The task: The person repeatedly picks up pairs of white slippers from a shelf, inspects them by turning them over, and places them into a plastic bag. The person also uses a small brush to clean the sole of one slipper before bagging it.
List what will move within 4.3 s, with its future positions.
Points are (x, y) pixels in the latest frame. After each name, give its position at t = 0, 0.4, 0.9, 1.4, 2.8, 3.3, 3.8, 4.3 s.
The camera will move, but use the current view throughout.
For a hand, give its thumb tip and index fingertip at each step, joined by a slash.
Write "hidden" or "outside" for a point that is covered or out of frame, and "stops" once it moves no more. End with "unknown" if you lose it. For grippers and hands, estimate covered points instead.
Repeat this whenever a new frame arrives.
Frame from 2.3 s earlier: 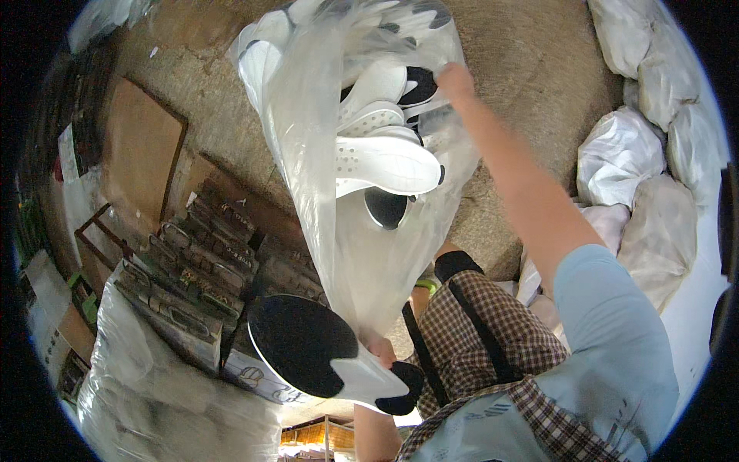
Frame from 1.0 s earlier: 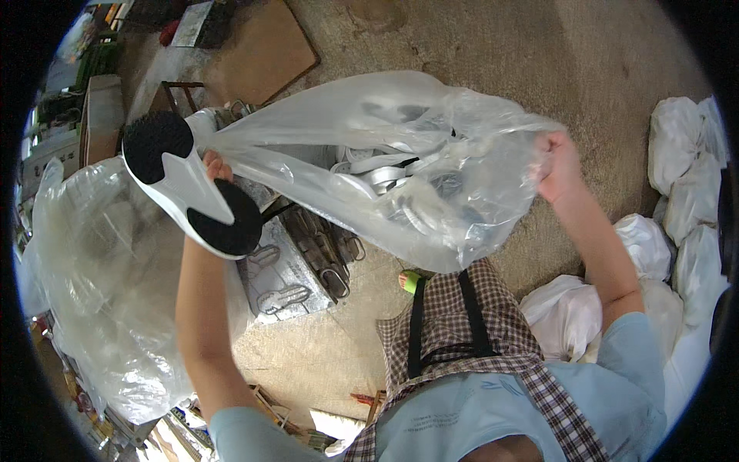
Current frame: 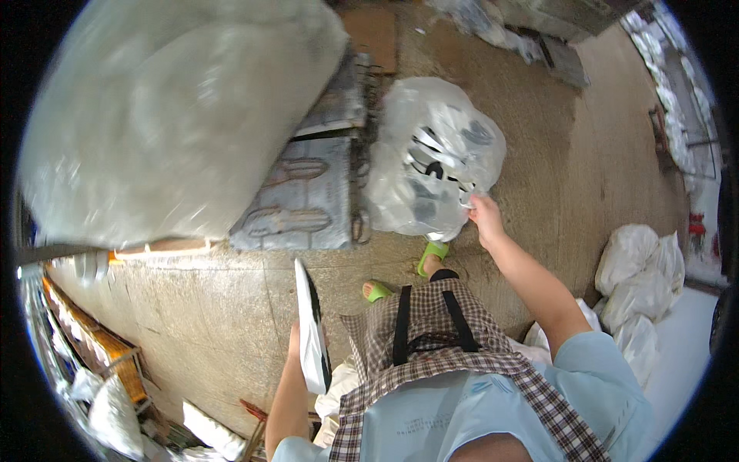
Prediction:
clear plastic bag of soles: (433, 159) (482, 191) (482, 191) hidden hidden hidden hidden hidden
white sole with solid black tread patches: (311, 327) (310, 443) (240, 425) (275, 419) (65, 301) (61, 296) (59, 301) (56, 296)
white sole with dark trim: hidden hidden hidden hidden (77, 375) (77, 375) (90, 384) (60, 331)
left hand: (303, 315)/(318, 319) (299, 441)/(304, 433) (240, 431)/(240, 421) (273, 424)/(271, 416) (69, 329)/(70, 330) (70, 353)/(71, 358) (89, 381)/(92, 385) (59, 331)/(62, 332)
right hand: (474, 197)/(469, 203) (404, 348)/(405, 339) (248, 353)/(251, 345) (165, 338)/(167, 333) (65, 301)/(67, 300) (60, 295)/(62, 294) (58, 300)/(60, 300) (55, 295)/(57, 293)

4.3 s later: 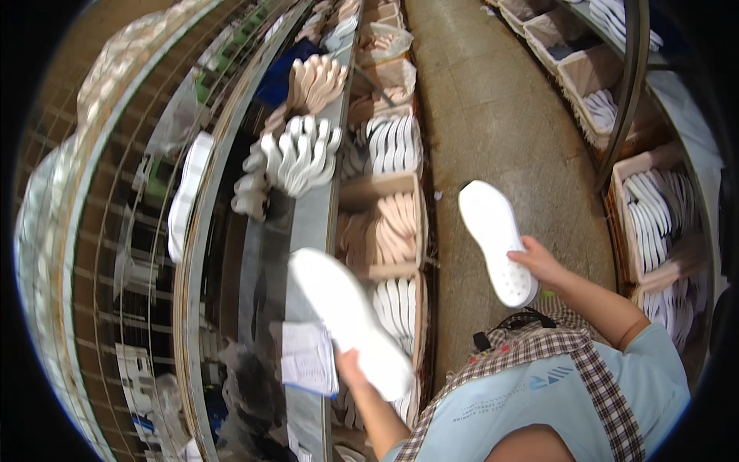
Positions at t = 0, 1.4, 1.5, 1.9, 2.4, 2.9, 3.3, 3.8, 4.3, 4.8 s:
white sole with solid black tread patches: (498, 244) (419, 40) (414, 38) outside outside outside outside outside outside outside
white sole with dark trim: (350, 323) (411, 41) (407, 39) outside outside outside outside outside hidden hidden
left hand: (352, 346)/(351, 330) (408, 43)/(415, 40) (404, 41)/(411, 38) outside outside outside outside outside outside outside
right hand: (509, 254)/(510, 245) (473, 7)/(474, 11) (463, 6)/(464, 9) outside outside outside outside outside outside outside

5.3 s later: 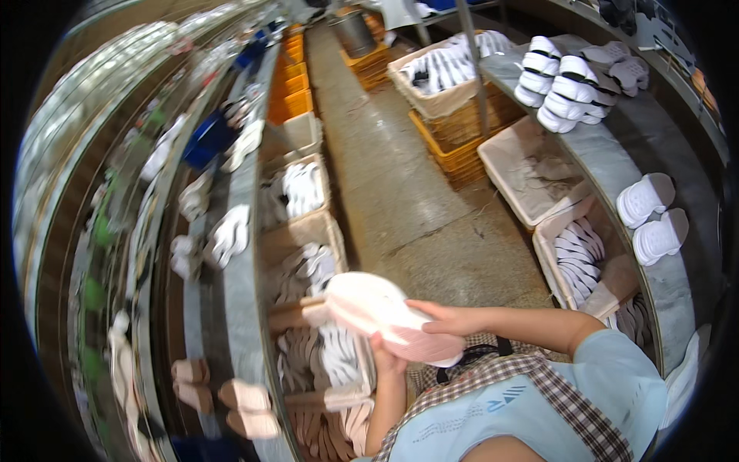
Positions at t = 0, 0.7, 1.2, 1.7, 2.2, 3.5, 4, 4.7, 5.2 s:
white sole with solid black tread patches: (388, 326) (338, 215) (319, 204) (339, 212) (329, 198) hidden hidden hidden hidden
pink sole: (390, 316) (308, 217) (298, 219) (323, 233) (316, 221) hidden hidden outside hidden
white sole with black oval rings: hidden (247, 116) (247, 116) (254, 119) (262, 117) (468, 380) (518, 460) outside hidden
left hand: (377, 336)/(389, 311) (300, 228)/(313, 220) (290, 218)/(300, 225) (314, 225)/(326, 238) (313, 221)/(315, 222) (494, 374)/(483, 382) (542, 445)/(531, 451) outside unknown
right hand: (421, 330)/(409, 302) (343, 141)/(343, 145) (266, 107)/(267, 111) (252, 114)/(258, 116) (262, 114)/(262, 122) (419, 422)/(430, 424) outside outside unknown

